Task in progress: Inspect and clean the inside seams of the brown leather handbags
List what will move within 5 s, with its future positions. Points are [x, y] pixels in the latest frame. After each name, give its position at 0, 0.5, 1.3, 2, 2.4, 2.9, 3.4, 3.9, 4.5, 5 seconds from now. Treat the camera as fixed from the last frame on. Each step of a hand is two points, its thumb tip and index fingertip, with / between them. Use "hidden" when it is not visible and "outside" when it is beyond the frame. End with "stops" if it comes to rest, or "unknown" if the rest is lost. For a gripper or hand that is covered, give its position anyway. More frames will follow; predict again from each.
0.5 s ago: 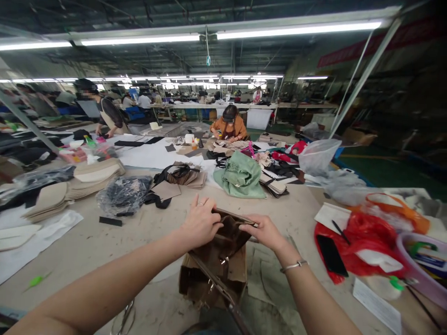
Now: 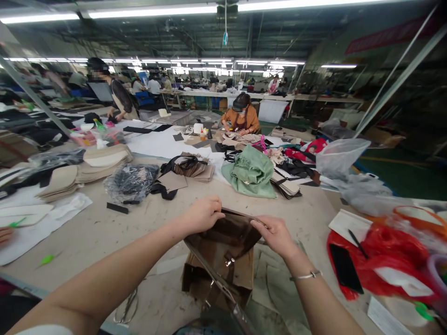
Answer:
brown leather handbag: [222, 253] [222, 248] [223, 248] [220, 249] [220, 249] [220, 245] [224, 250] [228, 246] stops
left hand: [223, 214]/[217, 218] [225, 210]/[219, 214] [225, 209]/[219, 213] [226, 209]/[220, 212] [226, 209]/[220, 212] [200, 221]/[215, 188] [222, 218]/[221, 212] [227, 205]/[222, 205] [225, 201]/[223, 203] [227, 201]/[224, 203]
right hand: [253, 221]/[250, 226] [253, 219]/[252, 226] [248, 218]/[250, 225] [238, 221]/[246, 220] [233, 212]/[241, 217] [235, 211]/[245, 216] [240, 217]/[250, 223] [241, 216]/[253, 224] [235, 214]/[247, 217] [232, 207]/[243, 210]

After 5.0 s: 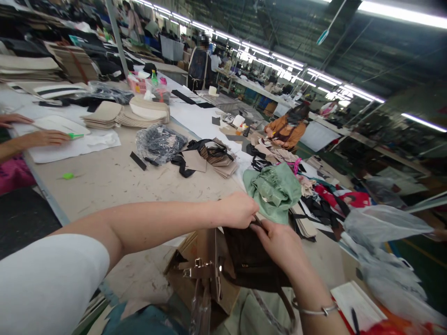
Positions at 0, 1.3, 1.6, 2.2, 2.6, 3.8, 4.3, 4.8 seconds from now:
brown leather handbag: [236, 262] [234, 259] [234, 258] [236, 258] [235, 260] [235, 281] [232, 279] [232, 275]
left hand: [253, 218]/[249, 217] [249, 215]/[243, 212] [252, 214]/[244, 211] [252, 211]/[244, 209] [238, 220]/[247, 198] [245, 226]/[241, 227] [237, 234]/[247, 216] [240, 224]/[240, 221]
right hand: [254, 226]/[263, 234] [258, 229]/[264, 240] [258, 229]/[265, 241] [252, 219]/[259, 230] [257, 219]/[261, 230] [256, 240]/[259, 247] [254, 232]/[253, 238] [255, 227]/[254, 233]

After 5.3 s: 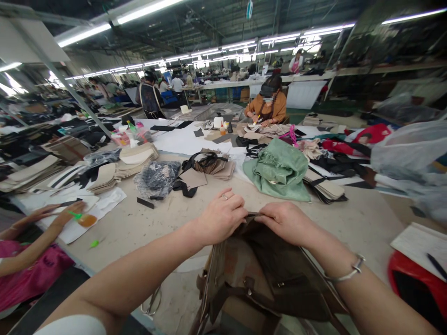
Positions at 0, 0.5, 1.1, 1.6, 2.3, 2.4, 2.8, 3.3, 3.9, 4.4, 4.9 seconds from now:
brown leather handbag: [257, 279] [260, 282] [257, 274] [258, 269] [255, 271] [253, 269] [254, 267] [253, 270] [248, 277] [245, 277] [244, 274]
left hand: [246, 219]/[243, 217] [246, 222]/[246, 225] [244, 214]/[245, 215] [244, 214]/[244, 216] [242, 217]/[243, 218] [245, 222]/[244, 216] [243, 222]/[239, 215] [240, 226]/[239, 215] [233, 219]/[235, 215] [231, 219]/[234, 215] [232, 218]/[236, 212]
right hand: [258, 217]/[264, 223] [258, 219]/[263, 225] [257, 215]/[267, 224] [258, 216]/[267, 224] [252, 216]/[259, 222] [254, 216]/[260, 222] [256, 215]/[261, 220] [258, 216]/[262, 220] [255, 224]/[251, 221] [250, 218]/[249, 221] [248, 219]/[251, 226]

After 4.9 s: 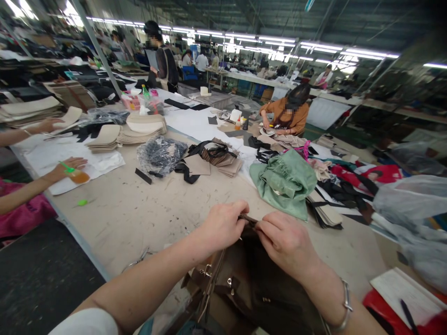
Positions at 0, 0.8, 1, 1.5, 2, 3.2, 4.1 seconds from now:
brown leather handbag: [244, 283] [249, 288] [249, 286] [254, 286] [255, 282] [251, 272] [253, 272]
left hand: [241, 220]/[247, 216] [253, 228]/[249, 232] [253, 227]/[252, 230] [250, 224]/[254, 229] [251, 220]/[254, 222] [248, 220]/[250, 214] [248, 211]/[249, 213]
right hand: [261, 227]/[260, 235] [263, 232]/[260, 237] [261, 234]/[262, 235] [265, 229]/[259, 227] [263, 224]/[263, 228] [260, 218]/[263, 224] [259, 215]/[263, 221]

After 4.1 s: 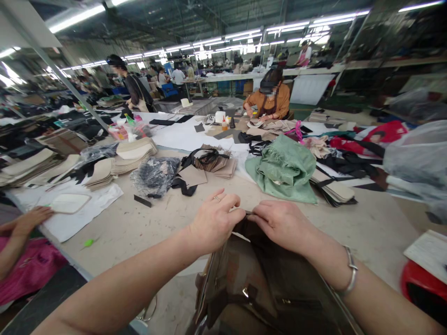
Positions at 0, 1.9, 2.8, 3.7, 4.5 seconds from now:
brown leather handbag: [256, 284] [246, 291] [231, 301] [235, 289] [235, 288]
left hand: [238, 216]/[241, 217] [236, 219]/[242, 216] [230, 225]/[235, 220] [232, 221]/[241, 217] [236, 217]/[242, 221]
right hand: [252, 217]/[259, 222] [238, 318]/[224, 297] [241, 233]/[237, 223] [244, 230]/[239, 231] [248, 223]/[244, 223]

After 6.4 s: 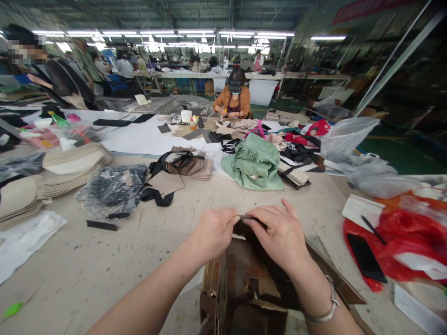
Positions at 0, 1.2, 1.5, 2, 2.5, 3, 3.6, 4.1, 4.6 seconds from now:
brown leather handbag: [254, 284] [258, 276] [260, 278] [260, 276] [261, 277] [262, 286] [260, 298] [260, 303] [258, 308]
left hand: [237, 218]/[238, 225] [238, 217]/[242, 219] [243, 225]/[251, 222] [243, 217]/[247, 223] [241, 214]/[245, 219] [245, 220]/[252, 215] [235, 223]/[237, 230] [236, 224]/[238, 226] [225, 227]/[235, 206]
right hand: [249, 220]/[248, 219] [255, 218]/[247, 219] [256, 221]/[250, 221] [255, 221]/[250, 221] [253, 216]/[248, 217] [265, 225]/[257, 210] [258, 228]/[252, 220] [252, 228]/[249, 225] [241, 228]/[239, 223]

